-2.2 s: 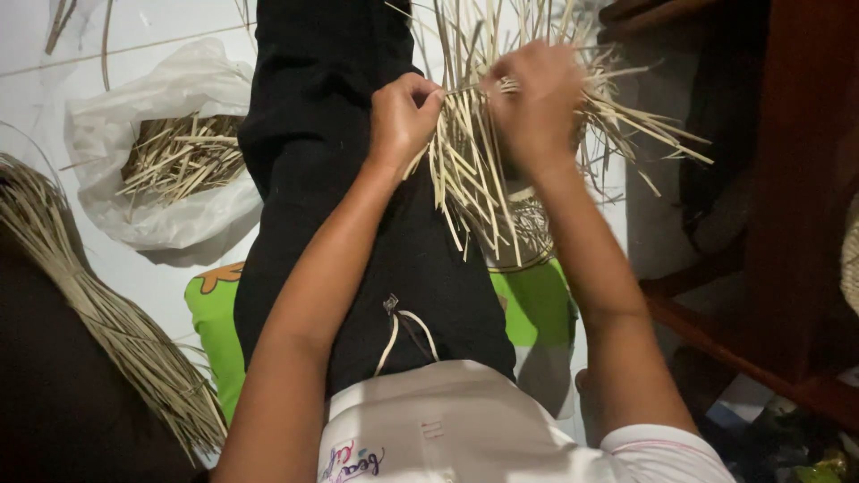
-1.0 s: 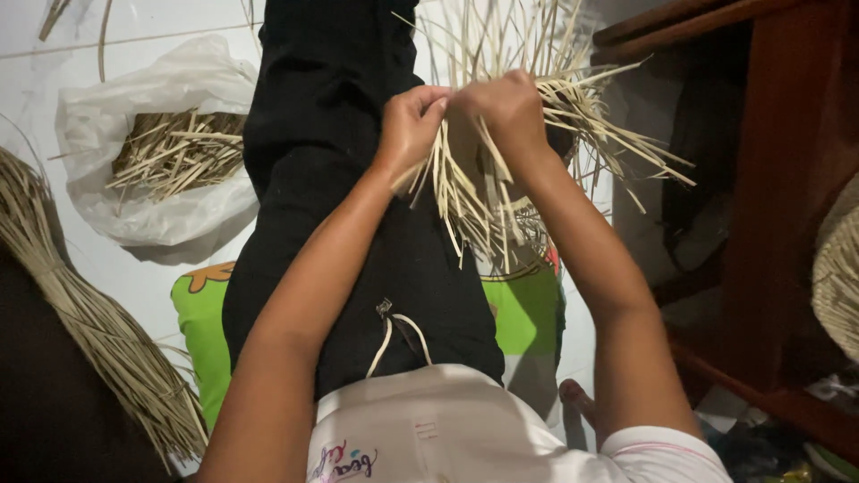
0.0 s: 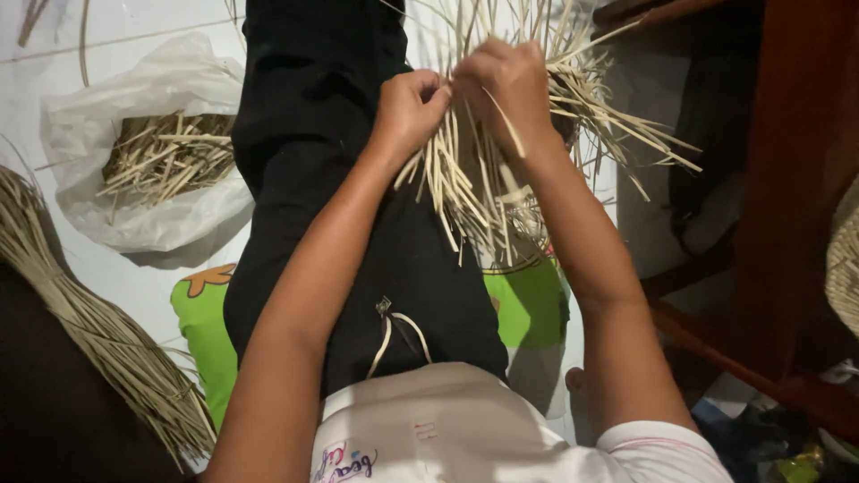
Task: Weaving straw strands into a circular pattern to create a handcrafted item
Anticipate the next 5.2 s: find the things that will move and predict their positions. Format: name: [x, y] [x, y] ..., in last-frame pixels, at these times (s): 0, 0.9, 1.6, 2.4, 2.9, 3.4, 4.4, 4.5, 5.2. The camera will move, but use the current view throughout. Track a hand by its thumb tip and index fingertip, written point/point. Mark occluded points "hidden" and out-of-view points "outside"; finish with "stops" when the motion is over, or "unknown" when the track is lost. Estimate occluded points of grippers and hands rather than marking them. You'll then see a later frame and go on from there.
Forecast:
left hand: [446, 89]/[438, 104] [463, 73]/[460, 82] [458, 83]/[440, 95] [457, 88]/[440, 96] [451, 78]/[432, 102] [459, 87]/[434, 102] [449, 73]/[418, 100] [448, 75]/[439, 100] [454, 82]/[433, 102]
right hand: [452, 72]/[454, 77] [464, 109]/[478, 141] [486, 170]/[485, 179] [498, 209]/[496, 219] [491, 196]/[485, 208] [519, 168]/[499, 187] [485, 198]/[483, 205] [489, 195]/[487, 200] [491, 195]/[486, 195]

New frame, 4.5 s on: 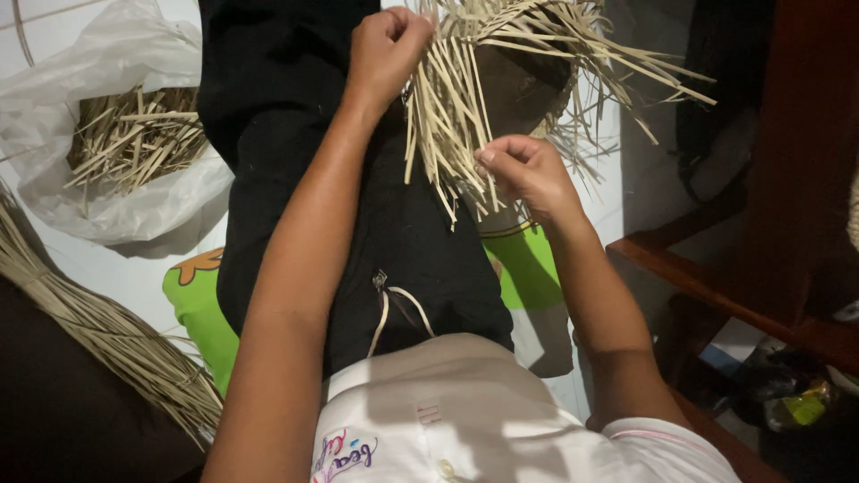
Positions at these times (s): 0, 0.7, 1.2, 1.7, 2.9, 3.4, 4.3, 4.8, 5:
partly woven straw basket: [510, 78] [508, 80] [509, 80] [510, 80] [513, 79] [498, 84] [477, 89] [541, 63] [541, 67]
left hand: [427, 18]/[420, 49] [434, 26]/[413, 52] [435, 26]/[422, 46] [434, 25]/[428, 41] [435, 30]/[416, 47] [434, 28]/[423, 39] [433, 48]/[414, 45] [469, 33]/[466, 8] [472, 23]/[459, 33]
right hand: [481, 152]/[479, 158] [483, 151]/[478, 153] [476, 151]/[475, 158] [478, 158]/[480, 162] [513, 95]/[512, 111] [458, 73]/[450, 79] outside [547, 23]/outside [498, 28]/[507, 27]

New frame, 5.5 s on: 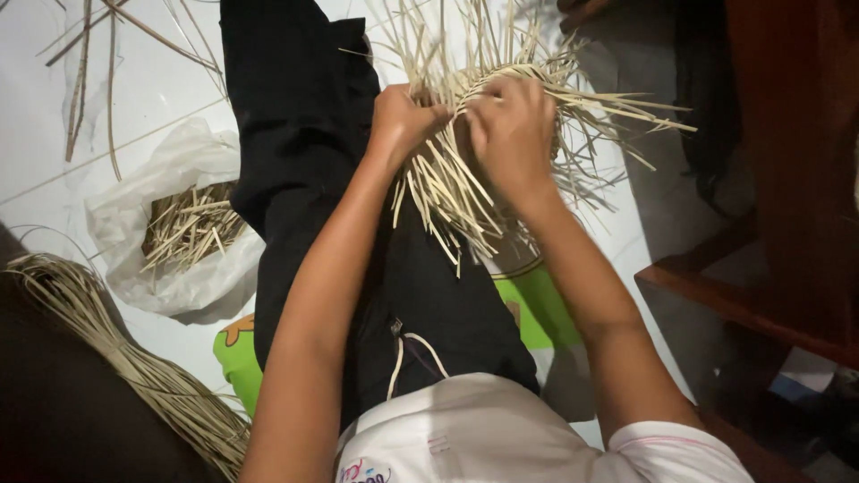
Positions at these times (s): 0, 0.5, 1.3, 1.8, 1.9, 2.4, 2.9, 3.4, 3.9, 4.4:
left hand: [445, 112]/[427, 119] [453, 116]/[443, 119] [448, 88]/[420, 89] [403, 129]/[391, 132] [400, 125]/[393, 127] [395, 115]/[400, 110] [397, 119]/[398, 115] [396, 122]/[394, 127] [399, 113]/[389, 113] [409, 125]/[418, 118]
right hand: [470, 113]/[472, 108] [458, 114]/[459, 114] [396, 150]/[397, 160] [466, 120]/[450, 90] [471, 164]/[480, 89] [454, 177]/[447, 178] [435, 114]/[439, 115] [397, 109]/[402, 105] [401, 113]/[405, 112] [406, 131]/[408, 129]

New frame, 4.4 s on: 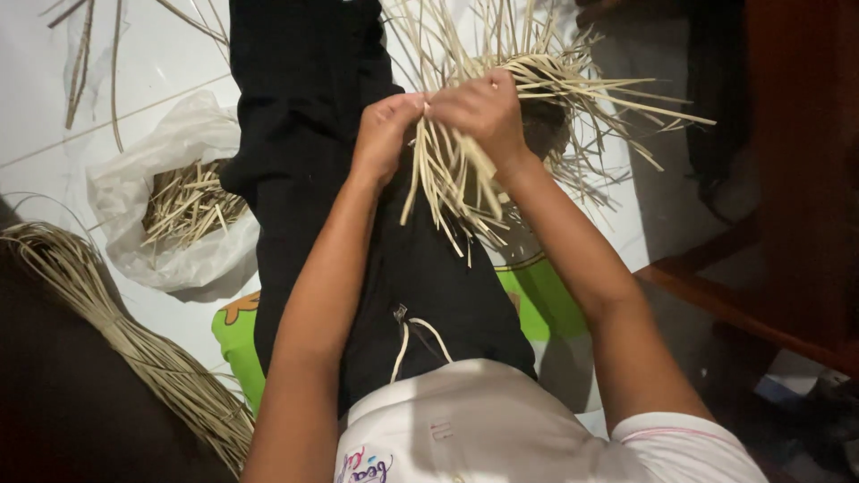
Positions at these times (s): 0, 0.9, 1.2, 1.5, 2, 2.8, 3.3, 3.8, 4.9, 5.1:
left hand: [424, 105]/[433, 98] [425, 94]/[426, 104] [423, 102]/[425, 111] [424, 97]/[421, 99] [428, 96]/[415, 117] [428, 103]/[419, 111] [433, 90]/[421, 112] [435, 92]/[438, 97] [437, 92]/[435, 96] [435, 93]/[432, 101]
right hand: [423, 109]/[425, 108] [423, 111]/[439, 107] [418, 79]/[438, 87] [422, 91]/[441, 71] [443, 103]/[447, 85] [418, 81]/[427, 81] [431, 112]/[442, 102] [447, 77]/[448, 86] [444, 96]/[448, 88] [439, 76]/[445, 69]

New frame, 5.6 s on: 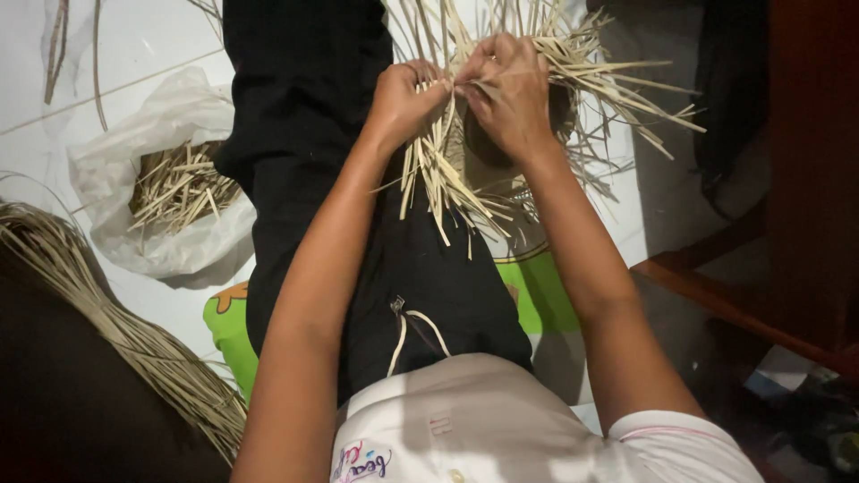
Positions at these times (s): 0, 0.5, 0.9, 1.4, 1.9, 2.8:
left hand: [448, 83]/[441, 94] [463, 76]/[442, 81] [454, 74]/[453, 78] [455, 73]/[456, 66] [457, 78]/[454, 80] [463, 79]/[451, 85]
right hand: [460, 90]/[466, 82] [448, 62]/[468, 63] [456, 70]/[466, 65] [463, 57]/[474, 49] [463, 36]/[463, 50] [475, 39]/[478, 35]

